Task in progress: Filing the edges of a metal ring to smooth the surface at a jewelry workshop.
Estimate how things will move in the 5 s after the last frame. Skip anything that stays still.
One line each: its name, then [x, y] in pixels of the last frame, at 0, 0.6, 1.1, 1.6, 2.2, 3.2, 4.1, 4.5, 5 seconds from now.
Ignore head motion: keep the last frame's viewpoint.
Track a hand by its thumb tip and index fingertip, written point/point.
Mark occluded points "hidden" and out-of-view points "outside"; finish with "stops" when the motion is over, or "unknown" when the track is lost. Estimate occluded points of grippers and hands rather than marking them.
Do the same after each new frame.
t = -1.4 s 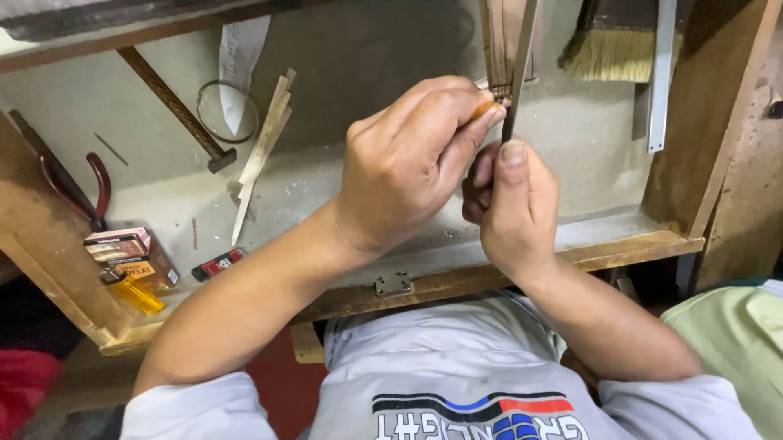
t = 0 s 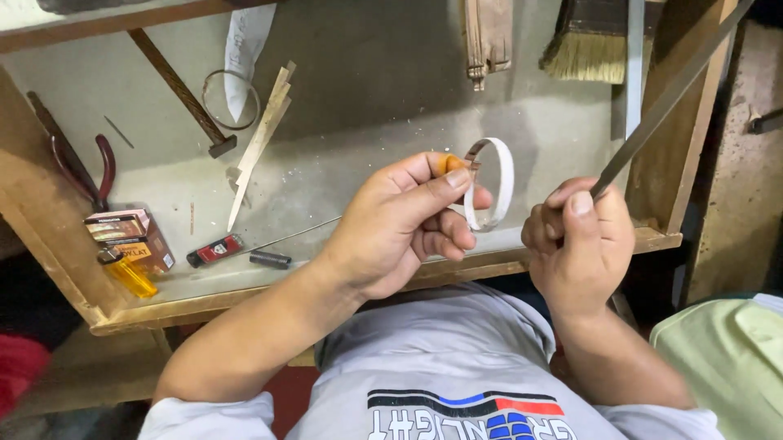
silver metal bangle ring: [489, 185] [524, 223] [515, 239] [507, 233] [503, 219] [508, 223] [515, 236] stops
long flat metal file: [661, 110] [636, 124] [559, 229] [564, 237] [542, 237] [566, 95] [610, 114] [625, 105] [625, 114]
left hand: [462, 178]/[468, 182] [492, 213]/[488, 205] [488, 256]/[504, 250] [493, 261]/[507, 253] [495, 262]/[507, 255] [485, 206]/[499, 221] [486, 216]/[515, 226] [485, 214]/[513, 222] [485, 215]/[516, 215]
right hand: [580, 195]/[556, 204] [563, 236]/[560, 191] [545, 239]/[539, 228] [544, 241]/[542, 230] [539, 228]/[534, 229] [532, 193]/[512, 171] [538, 200]/[524, 184] [537, 195]/[528, 181] [542, 202]/[524, 184]

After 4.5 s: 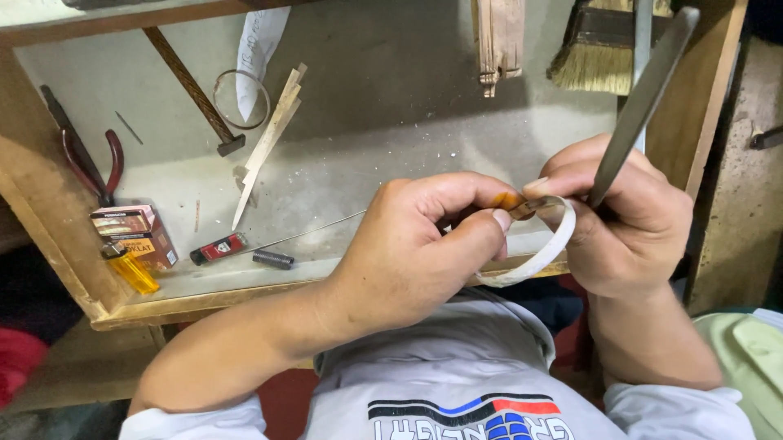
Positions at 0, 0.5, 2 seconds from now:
silver metal bangle ring: [529, 241] [524, 241] [504, 228]
long flat metal file: [636, 116] [636, 125] [572, 110]
right hand: [547, 201]/[537, 188] [552, 209]/[534, 191] [531, 200]/[520, 189]

